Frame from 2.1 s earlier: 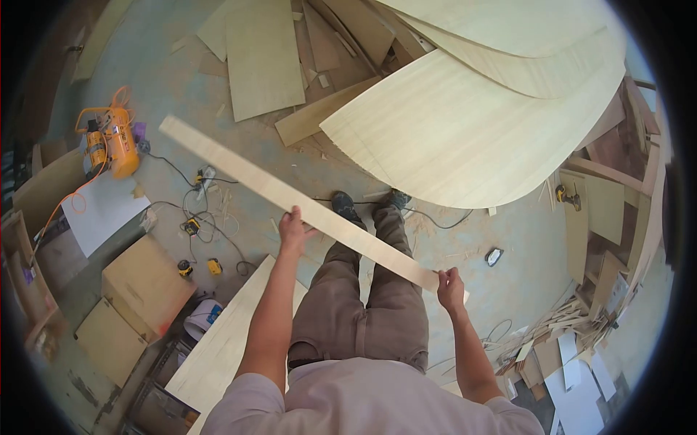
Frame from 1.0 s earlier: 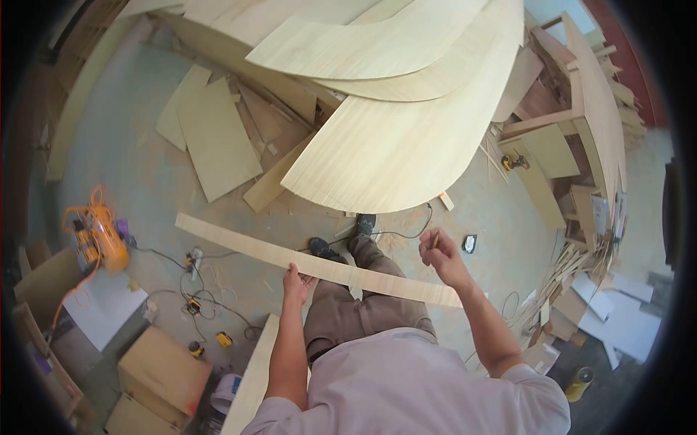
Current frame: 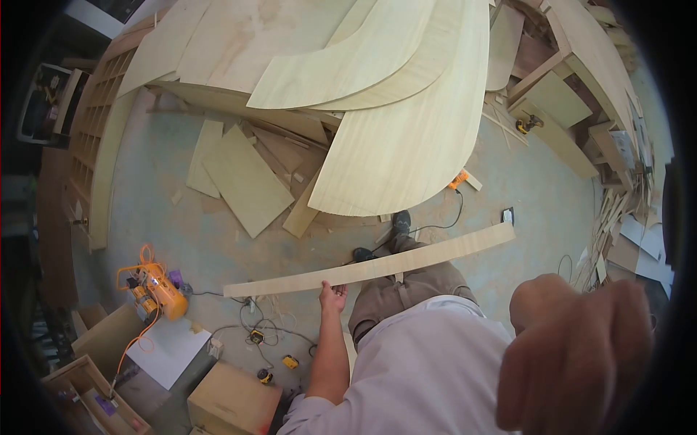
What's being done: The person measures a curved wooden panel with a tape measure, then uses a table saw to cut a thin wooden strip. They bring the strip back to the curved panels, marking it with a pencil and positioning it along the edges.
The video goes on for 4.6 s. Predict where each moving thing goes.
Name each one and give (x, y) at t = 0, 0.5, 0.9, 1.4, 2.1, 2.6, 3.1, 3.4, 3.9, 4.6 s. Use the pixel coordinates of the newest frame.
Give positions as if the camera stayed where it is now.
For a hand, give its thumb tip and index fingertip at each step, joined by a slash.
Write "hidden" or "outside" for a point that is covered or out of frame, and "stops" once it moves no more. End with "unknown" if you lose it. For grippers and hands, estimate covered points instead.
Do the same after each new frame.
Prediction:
long thin wooden strip: (365, 270) (365, 269) (359, 264) (356, 241) (351, 199) (337, 120) (266, 28) stops
J-shaped curved plywood panel: (381, 49) (381, 49) (381, 49) (381, 49) (381, 49) (381, 49) (381, 49) (381, 49) (381, 49) (383, 29)
short wide plywood panel with rounded corner: (408, 78) (408, 78) (408, 78) (408, 78) (408, 78) (408, 78) (408, 78) (408, 78) (417, 74) (417, 67)
left hand: (321, 281)/(332, 278) (322, 280)/(334, 276) (319, 279)/(329, 277) (307, 271)/(317, 269) (307, 232)/(316, 230) (316, 121)/(321, 122) (302, 104)/(302, 114) (318, 104)/(317, 119) (327, 105)/(321, 114) (357, 67)/(360, 84)

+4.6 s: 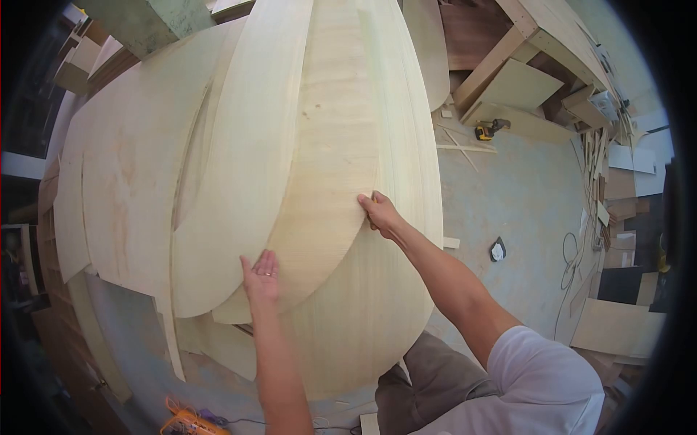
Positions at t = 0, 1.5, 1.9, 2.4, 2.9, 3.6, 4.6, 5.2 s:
J-shaped curved plywood panel: (253, 136) (208, 92) (201, 103) stops
short wide plywood panel with rounded corner: (325, 185) (338, 178) (338, 204) (334, 204) (338, 195) (345, 199) (347, 185) (348, 187)
left hand: (240, 254)/(260, 256) (242, 146)/(233, 138) (253, 233)/(241, 239) (243, 205)/(225, 210) (256, 243)/(235, 242) (279, 246)/(264, 245) (273, 245)/(260, 257) (272, 245)/(260, 255)
right hand: (359, 196)/(360, 203) (430, 305)/(425, 296) (429, 337)/(426, 329) (417, 317)/(413, 310) (436, 289)/(441, 291) (447, 282)/(443, 283) (443, 241)/(452, 238) (443, 242)/(453, 238)

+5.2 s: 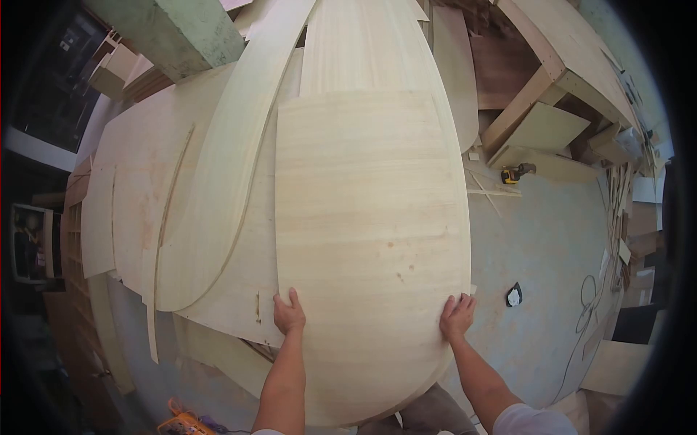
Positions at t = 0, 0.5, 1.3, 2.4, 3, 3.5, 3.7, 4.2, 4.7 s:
J-shaped curved plywood panel: (229, 147) (229, 147) (229, 147) (229, 147) (229, 147) (229, 147) (229, 147) (217, 198) (215, 190)
short wide plywood panel with rounded corner: (368, 239) (367, 240) (357, 240) (363, 234) (355, 240) (341, 256) (338, 258) (305, 310) (305, 310)
left hand: (292, 289)/(280, 295) (292, 290)/(280, 297) (292, 289)/(282, 298) (293, 289)/(282, 297) (292, 289)/(282, 298) (290, 290)/(281, 296) (288, 288)/(278, 291) (210, 252)/(235, 252) (204, 242)/(213, 237)
right hand: (452, 299)/(462, 296) (452, 298)/(462, 296) (453, 297)/(464, 294) (452, 298)/(463, 295) (453, 298)/(465, 294) (357, 293)/(362, 287) stops

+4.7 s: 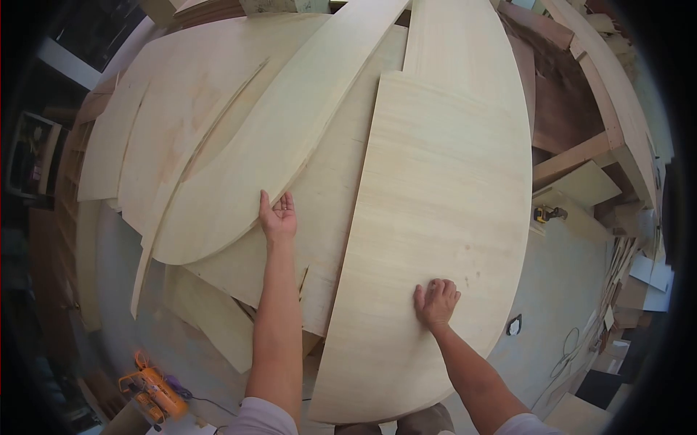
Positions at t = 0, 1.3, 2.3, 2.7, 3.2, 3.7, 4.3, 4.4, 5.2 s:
long thin wooden strip: (171, 176) (171, 176) (229, 280) (261, 339) (285, 375) (304, 373) (309, 380) (310, 380) (322, 368)
J-shaped curved plywood panel: (281, 136) (435, 234) (465, 288) (449, 287) stops
left hand: (262, 191)/(271, 189) (225, 328)/(212, 319) (240, 382)/(223, 377) (333, 419)/(317, 422) outside (309, 432)/(287, 427) (282, 414)/(264, 417) (277, 413)/(260, 416) (264, 409)/(256, 411)
right hand: (421, 289)/(434, 283) (460, 296)/(454, 295) (495, 302)/(498, 310) (423, 359)/(433, 360) outside/(337, 423) outside/(343, 427) outside/(358, 431) outside/(359, 431) outside

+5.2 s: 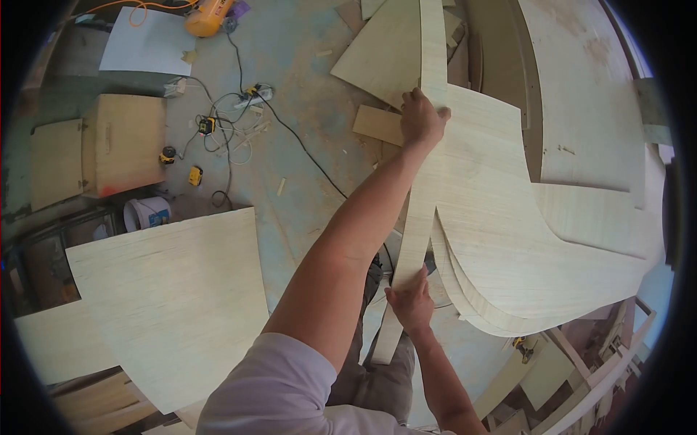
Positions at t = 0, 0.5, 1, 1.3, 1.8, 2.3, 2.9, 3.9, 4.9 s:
long thin wooden strip: (427, 174) (424, 172) (425, 170) (424, 170) (424, 171) (423, 167) (425, 156) (425, 159) (585, 252)
yellow pencil: hidden hidden hidden hidden hidden (448, 225) (464, 85) (446, 207) (482, 324)
left hand: (446, 113)/(420, 98) (446, 107)/(419, 93) (445, 106)/(417, 89) (446, 107)/(418, 89) (446, 108)/(417, 90) (440, 103)/(418, 86) (440, 102)/(428, 85) (441, 102)/(425, 83) (564, 271)/(569, 236)
right hand: (389, 293)/(427, 265) (383, 293)/(423, 265) (382, 292)/(422, 265) (381, 292)/(422, 265) (380, 291)/(421, 265) (452, 234)/(453, 224) (466, 90)/(462, 88) (455, 213)/(447, 211) (479, 334)/(478, 322)

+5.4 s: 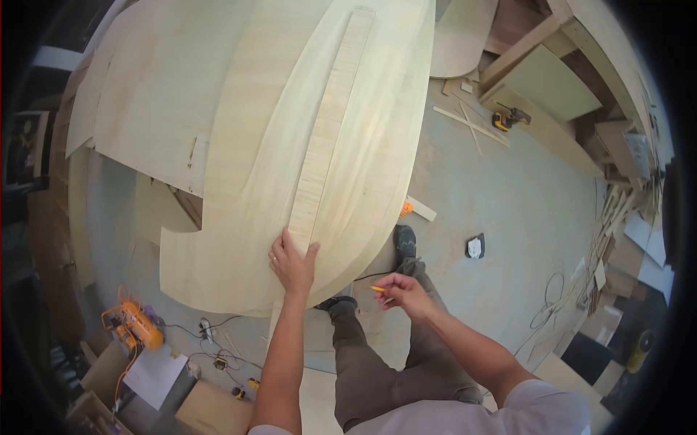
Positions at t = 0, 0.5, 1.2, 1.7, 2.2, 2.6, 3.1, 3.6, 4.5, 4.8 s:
long thin wooden strip: (313, 185) (355, 160) (349, 179) (362, 149) (364, 143) (365, 141) (360, 153) (352, 177) (344, 199) (363, 142)
yellow pencil: (379, 289) hidden hidden hidden hidden hidden hidden (336, 124) hidden hidden
left hand: (313, 241)/(283, 225) (354, 198)/(327, 175) (342, 240)/(312, 226) (357, 210)/(330, 196) (354, 208)/(328, 195) (355, 208)/(329, 194) (361, 202)/(346, 184) (383, 176)/(359, 163) (379, 173)/(366, 169) (388, 170)/(361, 161)
right hand: (384, 290)/(377, 287) (415, 139)/(402, 128) (397, 99)/(367, 89) (406, 73)/(376, 66) (406, 72)/(379, 67) (406, 72)/(379, 68) (407, 73)/(379, 68) (350, 116)/(338, 125) (313, 233)/(314, 233) (307, 252)/(309, 253)

